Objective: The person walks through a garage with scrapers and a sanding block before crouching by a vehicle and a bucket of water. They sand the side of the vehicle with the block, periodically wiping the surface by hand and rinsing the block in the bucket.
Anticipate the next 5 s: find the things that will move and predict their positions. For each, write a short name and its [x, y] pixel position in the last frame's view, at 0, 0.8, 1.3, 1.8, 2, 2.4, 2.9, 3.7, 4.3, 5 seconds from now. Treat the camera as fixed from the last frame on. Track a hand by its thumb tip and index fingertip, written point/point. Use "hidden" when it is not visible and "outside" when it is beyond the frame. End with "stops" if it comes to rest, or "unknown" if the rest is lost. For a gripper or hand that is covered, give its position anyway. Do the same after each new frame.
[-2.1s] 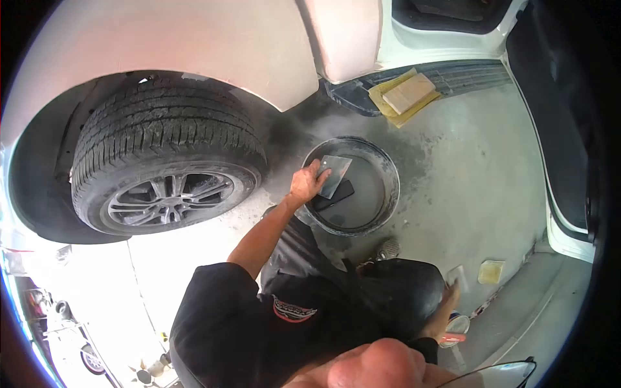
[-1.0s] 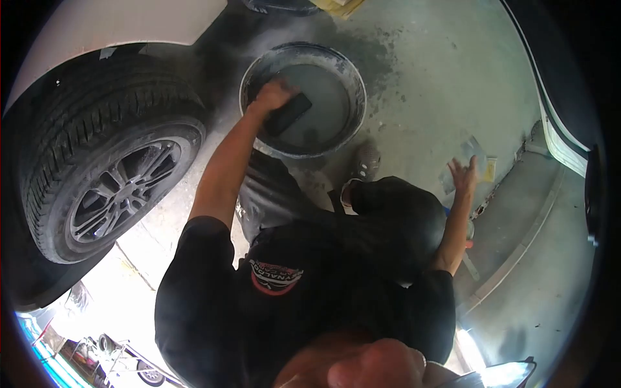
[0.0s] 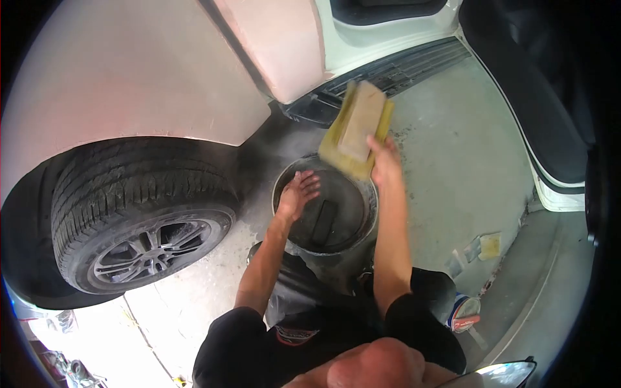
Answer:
sanding block with sandpaper: [360, 124] [353, 185] [380, 182] [373, 184] [357, 199] [312, 211] [320, 169] [313, 64] [278, 82] [279, 108]
left hand: [299, 171]/[312, 173] [323, 182]/[327, 183] [323, 166]/[317, 166] [310, 80]/[338, 52] [304, 102]/[333, 81] [285, 174]/[269, 158] [278, 181]/[277, 181] stops
right hand: [367, 136]/[372, 130] [338, 172]/[344, 165] [376, 161]/[362, 162] [363, 167]/[349, 167] [340, 179]/[330, 182] [310, 182]/[319, 186] [315, 151]/[340, 130] [284, 87]/[308, 59] [271, 95]/[282, 70] [272, 110]/[295, 85]

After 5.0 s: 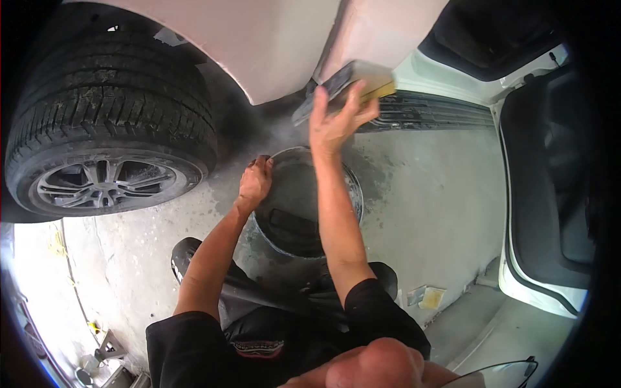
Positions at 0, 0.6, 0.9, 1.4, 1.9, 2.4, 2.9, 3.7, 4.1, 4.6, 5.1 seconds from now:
sanding block with sandpaper: [346, 92] [339, 100] [363, 77] [333, 96] [331, 96] [367, 78] [339, 98] [348, 92] [353, 83] [393, 27] [358, 74]
right hand: [318, 88]/[362, 78] [310, 95]/[351, 87] [324, 71]/[368, 62] [305, 89]/[342, 85] [312, 87]/[356, 88] [326, 66]/[378, 63] [306, 95]/[340, 91] [316, 87]/[349, 79] [317, 84]/[351, 74] [345, 31]/[400, 10] [318, 75]/[353, 66]

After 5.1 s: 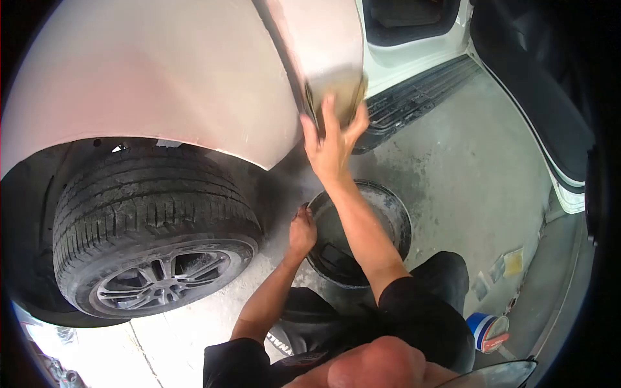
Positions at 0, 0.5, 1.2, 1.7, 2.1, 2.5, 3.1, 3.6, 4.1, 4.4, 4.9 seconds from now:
sanding block with sandpaper: [334, 102] [327, 116] [328, 116] [322, 67] [322, 76] [330, 83] [327, 78] [328, 104] [330, 66] [326, 66] [334, 94]
right hand: [304, 121]/[324, 98] [303, 124]/[320, 101] [306, 128]/[321, 104] [288, 90]/[304, 54] [293, 98]/[308, 65] [296, 112]/[311, 83] [296, 94]/[322, 59] [304, 116]/[322, 84] [298, 81]/[327, 43] [290, 89]/[306, 51] [299, 111]/[321, 82]

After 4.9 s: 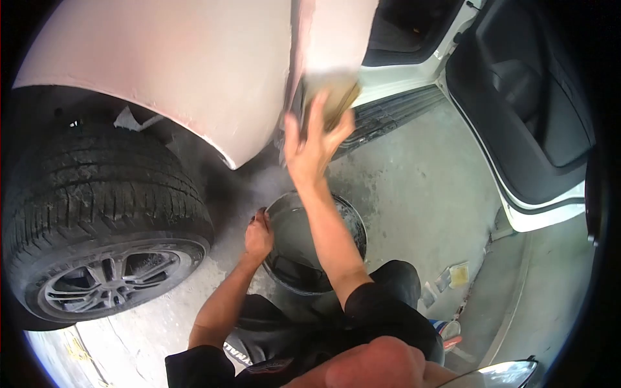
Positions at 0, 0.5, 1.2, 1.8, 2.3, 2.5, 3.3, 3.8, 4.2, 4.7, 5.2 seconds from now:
sanding block with sandpaper: [326, 107] [316, 122] [321, 105] [316, 126] [323, 115] [347, 86] [353, 165] [386, 188] [374, 186] [360, 189] [352, 189]
left hand: [266, 214]/[263, 209] [265, 213]/[262, 208] [266, 213]/[263, 207] [265, 213]/[262, 207] [266, 212]/[263, 207] [267, 213]/[264, 209] [304, 240]/[303, 229] [307, 252]/[300, 247] [354, 69]/[370, 37] [291, 143]/[322, 129] [322, 115]/[352, 79]
right hand: [286, 116]/[318, 93] [287, 128]/[312, 106] [289, 109]/[320, 77] [284, 131]/[316, 110] [294, 125]/[325, 100] [315, 94]/[358, 66] [365, 149]/[383, 143] [408, 172]/[404, 168] [392, 169]/[391, 162] [372, 169]/[373, 162] [358, 171]/[365, 153]

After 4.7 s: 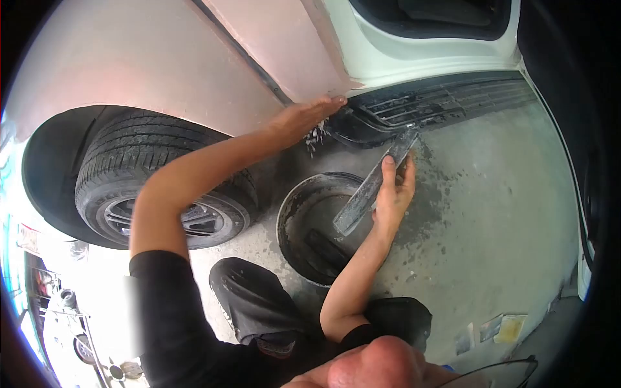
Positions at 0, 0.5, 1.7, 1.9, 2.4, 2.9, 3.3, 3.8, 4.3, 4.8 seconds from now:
sanding block with sandpaper: [376, 180] [350, 175] [319, 94] [300, 40] [311, 101] [305, 134] [297, 123] [279, 75] [298, 112] [287, 83]
left hand: [309, 123]/[340, 109] [313, 92]/[327, 47] [298, 189]/[298, 188] stops
right hand: [389, 157]/[405, 151] [353, 154]/[378, 135] [295, 104]/[319, 76] [277, 65]/[302, 24] [289, 108]/[311, 83] [286, 136]/[310, 118] [280, 121]/[306, 105] [260, 91]/[272, 64] [280, 118]/[292, 100] [271, 95]/[279, 69]

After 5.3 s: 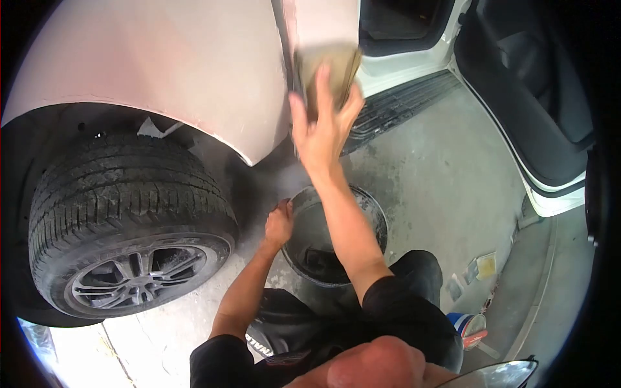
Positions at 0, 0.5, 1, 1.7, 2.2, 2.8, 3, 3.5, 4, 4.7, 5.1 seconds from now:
sanding block with sandpaper: [327, 82] [326, 107] [300, 147] [318, 117] [320, 124] [331, 94] [314, 132] [336, 96] [346, 84] [409, 175] [400, 172]
left hand: [290, 204]/[287, 202] [290, 204]/[286, 202] [289, 203]/[286, 200] [289, 205]/[287, 204] [289, 201]/[287, 200] [291, 203]/[288, 204] [289, 201]/[286, 200] [291, 204]/[288, 202] [292, 203]/[288, 198] [331, 250]/[326, 250] [344, 104]/[341, 91]
right hand: [292, 103]/[320, 72] [301, 117]/[329, 93] [280, 154]/[307, 138] [292, 122]/[328, 104] [292, 131]/[324, 114] [295, 107]/[333, 84] [289, 135]/[317, 120] [305, 104]/[340, 82] [316, 95]/[354, 72] [428, 160]/[428, 160] [418, 156]/[417, 154]

